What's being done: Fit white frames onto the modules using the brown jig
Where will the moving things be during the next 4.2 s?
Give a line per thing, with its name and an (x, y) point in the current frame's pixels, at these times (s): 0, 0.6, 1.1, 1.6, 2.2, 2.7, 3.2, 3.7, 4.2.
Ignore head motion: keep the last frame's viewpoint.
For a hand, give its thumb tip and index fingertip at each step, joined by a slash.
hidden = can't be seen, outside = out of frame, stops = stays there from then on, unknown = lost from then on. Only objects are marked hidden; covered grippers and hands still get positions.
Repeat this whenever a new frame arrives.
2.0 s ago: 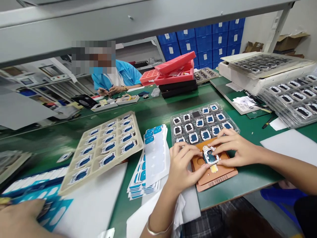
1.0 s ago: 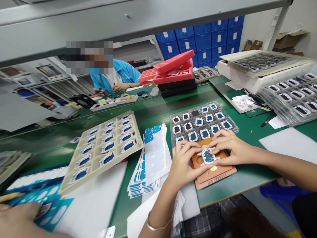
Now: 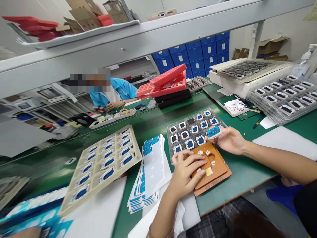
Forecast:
white frame with module: (213, 132) (191, 119) stops
blue film piece: (147, 150) (147, 150) (147, 150) (146, 149) (196, 142) (203, 160) (205, 162) (202, 162) (202, 163)
left hand: (204, 170)/(208, 162) (205, 170)/(207, 165) (207, 171)/(208, 167) (209, 172)/(208, 168) (208, 172)/(208, 167) (195, 169)/(202, 164) (199, 176)/(206, 167) (202, 182)/(207, 165) (207, 185)/(209, 165)
right hand: (220, 132)/(212, 132) (193, 121)/(187, 117) (147, 151)/(150, 148) (143, 152)/(146, 149) (194, 145)/(197, 145) (209, 155)/(205, 161) (212, 155)/(206, 165) (188, 139)/(185, 137) (182, 139)/(180, 137)

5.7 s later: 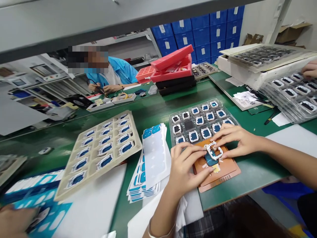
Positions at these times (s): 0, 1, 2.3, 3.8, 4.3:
white frame with module: (214, 151) (211, 157) (227, 130) (227, 154) (228, 144)
blue film piece: (211, 159) (211, 158) (227, 131) (228, 155) (228, 144)
left hand: (214, 168)/(208, 155) (215, 166)/(209, 150) (214, 167)/(216, 166) (213, 167)/(215, 162) (214, 167)/(215, 162)
right hand: (222, 159)/(214, 151) (216, 164)/(213, 157) (237, 130)/(220, 128) (242, 159)/(220, 145) (240, 146)/(219, 137)

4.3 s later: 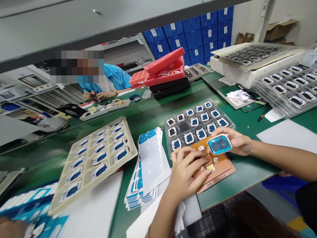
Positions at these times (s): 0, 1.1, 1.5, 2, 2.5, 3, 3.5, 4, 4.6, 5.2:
white frame with module: (219, 144) (183, 124) (185, 127) stops
blue film piece: (151, 134) (151, 134) (151, 134) (151, 134) (153, 132) (154, 128) (192, 116) (197, 130) (206, 156) (206, 153)
left hand: (208, 168)/(210, 162) (211, 169)/(209, 162) (217, 172)/(210, 164) (220, 171)/(212, 159) (222, 170)/(215, 154) (211, 166)/(214, 162) (217, 165)/(214, 156) (213, 166)/(211, 160) (200, 169)/(205, 164) (204, 169)/(207, 165)
right hand: (230, 146)/(211, 138) (185, 128)/(180, 123) (171, 128)/(170, 126) (149, 140)/(148, 135) (152, 136)/(151, 133) (151, 129)/(152, 130) (186, 120)/(191, 110) unknown

